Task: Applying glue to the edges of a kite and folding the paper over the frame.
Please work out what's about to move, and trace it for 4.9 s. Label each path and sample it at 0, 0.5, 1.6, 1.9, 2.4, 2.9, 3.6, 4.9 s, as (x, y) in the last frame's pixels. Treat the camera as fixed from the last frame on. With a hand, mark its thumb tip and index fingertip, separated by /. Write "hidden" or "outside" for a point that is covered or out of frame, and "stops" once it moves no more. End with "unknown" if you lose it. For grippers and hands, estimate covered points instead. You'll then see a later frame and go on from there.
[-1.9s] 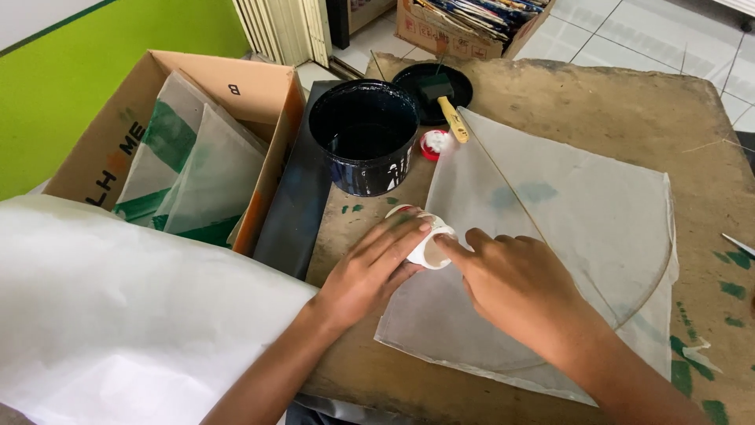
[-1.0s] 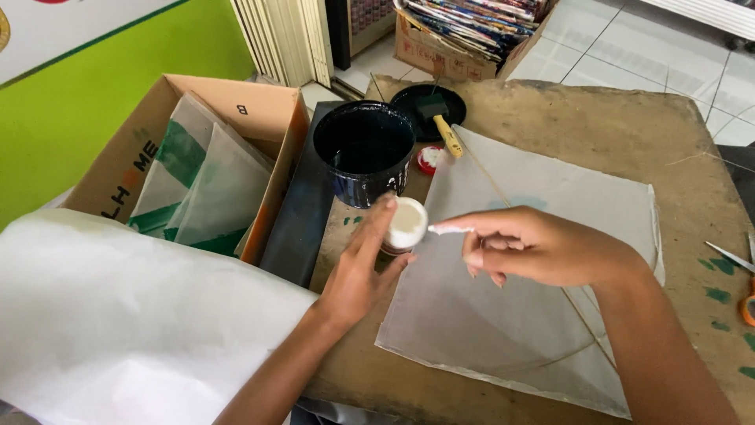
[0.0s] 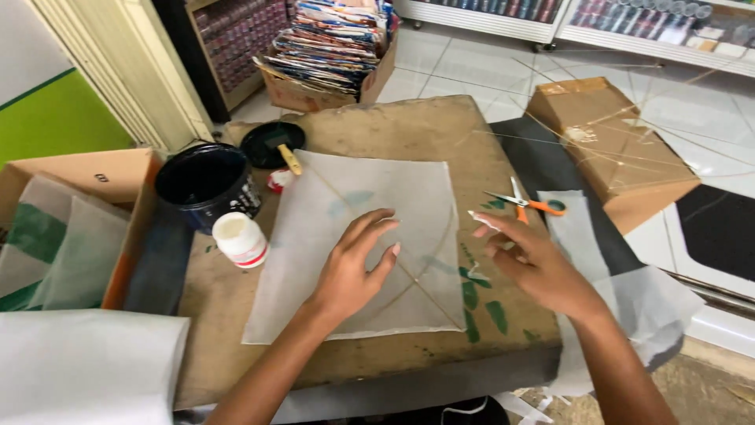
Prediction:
left hand: (394, 246)/(398, 220) (423, 234)/(435, 217) (432, 221)/(439, 208) (428, 221)/(436, 200) (427, 222)/(435, 199) (435, 229)/(448, 212) (434, 258)/(449, 245) (434, 260)/(442, 250)
right hand: (497, 255)/(477, 215) (480, 248)/(457, 215) (467, 251)/(455, 217) (470, 264)/(456, 228) (476, 252)/(459, 214) (480, 277)/(461, 241) (476, 289)/(458, 254) (487, 310)/(461, 275)

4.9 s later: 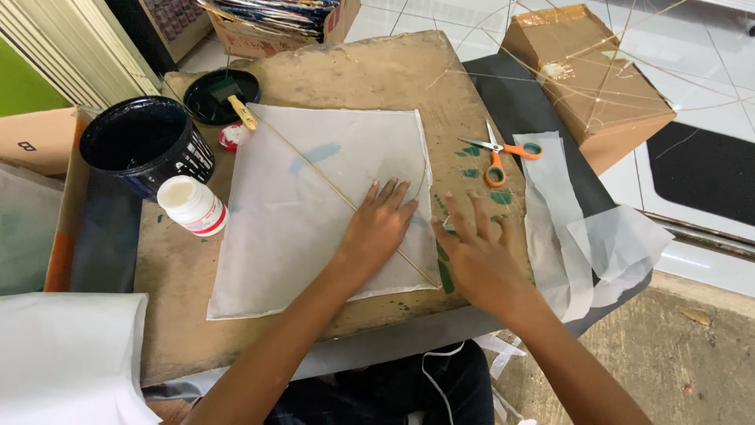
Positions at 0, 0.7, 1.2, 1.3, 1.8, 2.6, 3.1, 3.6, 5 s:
left hand: (408, 214)/(416, 203) (408, 211)/(417, 201) (408, 211)/(416, 202) (408, 210)/(416, 202) (419, 223)/(425, 212) (427, 235)/(428, 210) (418, 217)/(424, 204) (417, 202)/(421, 191) (425, 188)/(418, 181)
right hand: (463, 262)/(436, 228) (458, 279)/(437, 242) (448, 250)/(441, 232) (442, 250)/(435, 235) (488, 268)/(466, 224) (464, 253)/(459, 201) (464, 210)/(465, 175) (460, 172)/(456, 159) (457, 152)/(452, 135)

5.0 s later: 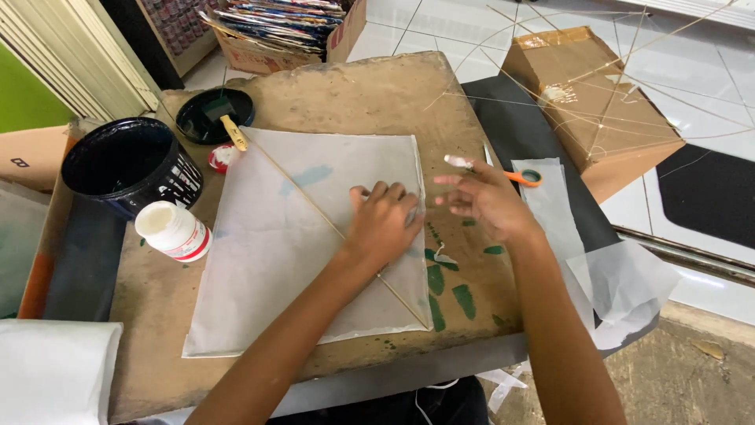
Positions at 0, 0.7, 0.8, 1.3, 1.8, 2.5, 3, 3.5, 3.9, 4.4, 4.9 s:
left hand: (420, 216)/(413, 209) (425, 210)/(421, 205) (422, 211)/(416, 203) (421, 205)/(418, 205) (408, 202)/(410, 205) (409, 213)/(410, 211) (407, 215)/(415, 207) stops
right hand: (453, 180)/(449, 161) (466, 177)/(467, 153) (465, 180)/(465, 154) (471, 179)/(471, 156) (466, 179)/(469, 155) (433, 205)/(441, 175) (421, 199)/(430, 166) (427, 204)/(427, 169) (423, 204)/(428, 170) (421, 201)/(432, 159) (410, 198)/(428, 165)

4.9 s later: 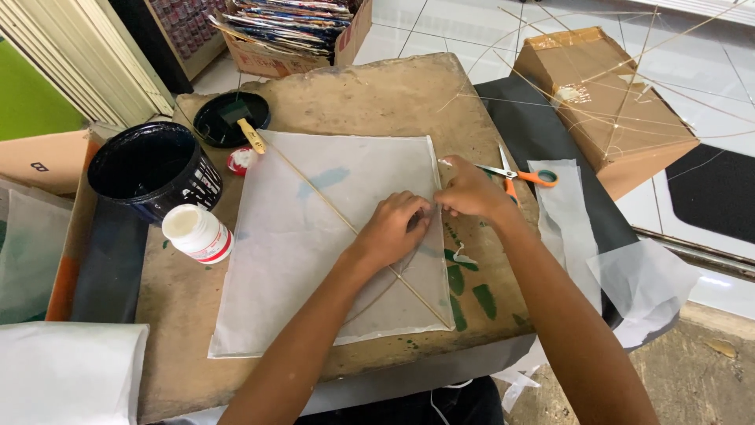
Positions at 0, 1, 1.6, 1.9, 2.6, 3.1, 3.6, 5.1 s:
left hand: (423, 220)/(430, 212) (427, 224)/(432, 217) (427, 217)/(429, 210) (422, 216)/(426, 208) (407, 204)/(416, 193) (425, 223)/(436, 210) (429, 225)/(429, 216) (429, 261)/(427, 257)
right hand: (426, 199)/(442, 167) (443, 188)/(440, 163) (472, 221)/(450, 168) (462, 231)/(434, 188) (458, 252)/(423, 214) (480, 225)/(467, 169) (462, 207)/(437, 161) (476, 268)/(459, 229)

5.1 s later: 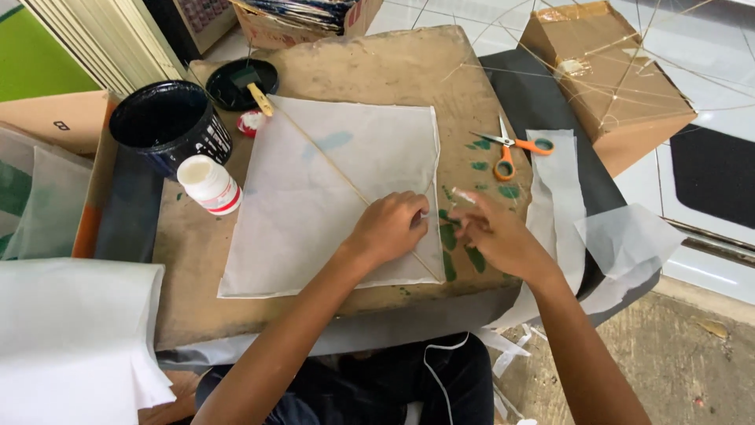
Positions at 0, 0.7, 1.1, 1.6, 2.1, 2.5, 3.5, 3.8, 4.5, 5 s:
white glue jar with red label: (210, 185) (210, 185) (210, 185) (210, 185) (210, 185) (210, 185) (217, 186) (235, 200) (253, 205) (255, 204)
left hand: (425, 220)/(423, 216) (414, 224)/(420, 214) (411, 226)/(418, 212) (407, 223)/(416, 208) (334, 185)/(339, 175) (218, 187)/(220, 175) (212, 203)/(179, 144) (233, 220)/(196, 160) (246, 226)/(228, 176) (245, 225)/(226, 175)
right hand: (468, 225)/(454, 190) (469, 216)/(466, 171) (443, 231)/(447, 188) (449, 222)/(450, 183) (391, 210)/(377, 169) (259, 199)/(234, 172) (248, 186)/(224, 185) (282, 209)/(253, 213) (310, 215)/(271, 213) (311, 213)/(271, 212)

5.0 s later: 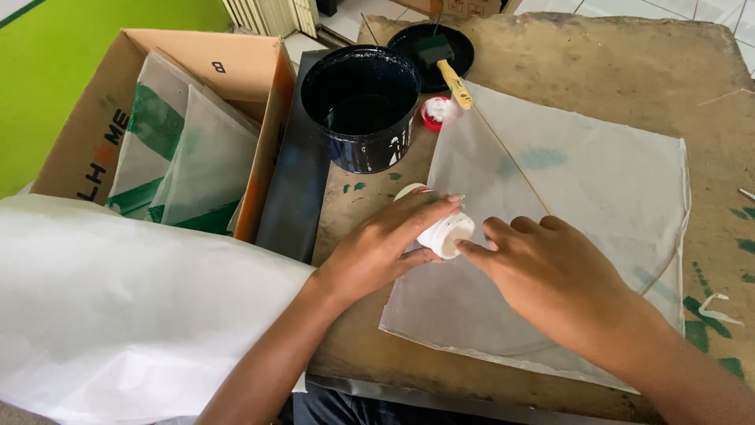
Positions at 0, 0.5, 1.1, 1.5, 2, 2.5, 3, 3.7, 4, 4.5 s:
white glue jar with red label: (436, 224) (437, 222) (427, 206) (401, 192) stops
left hand: (433, 256)/(453, 204) (433, 255)/(452, 203) (427, 234)/(425, 175) (416, 200)/(405, 157) (652, 315)/(665, 289) (646, 308)/(667, 298) (649, 315)/(673, 299) (652, 312)/(679, 294) (655, 315)/(675, 295) (650, 313)/(671, 292)
right hand: (519, 261)/(465, 245) (517, 257)/(459, 247) (499, 244)/(443, 214) (573, 224)/(517, 181) outside outside (736, 354)/(736, 292) (715, 353)/(683, 301) (713, 355)/(681, 313) (723, 382)/(700, 334)

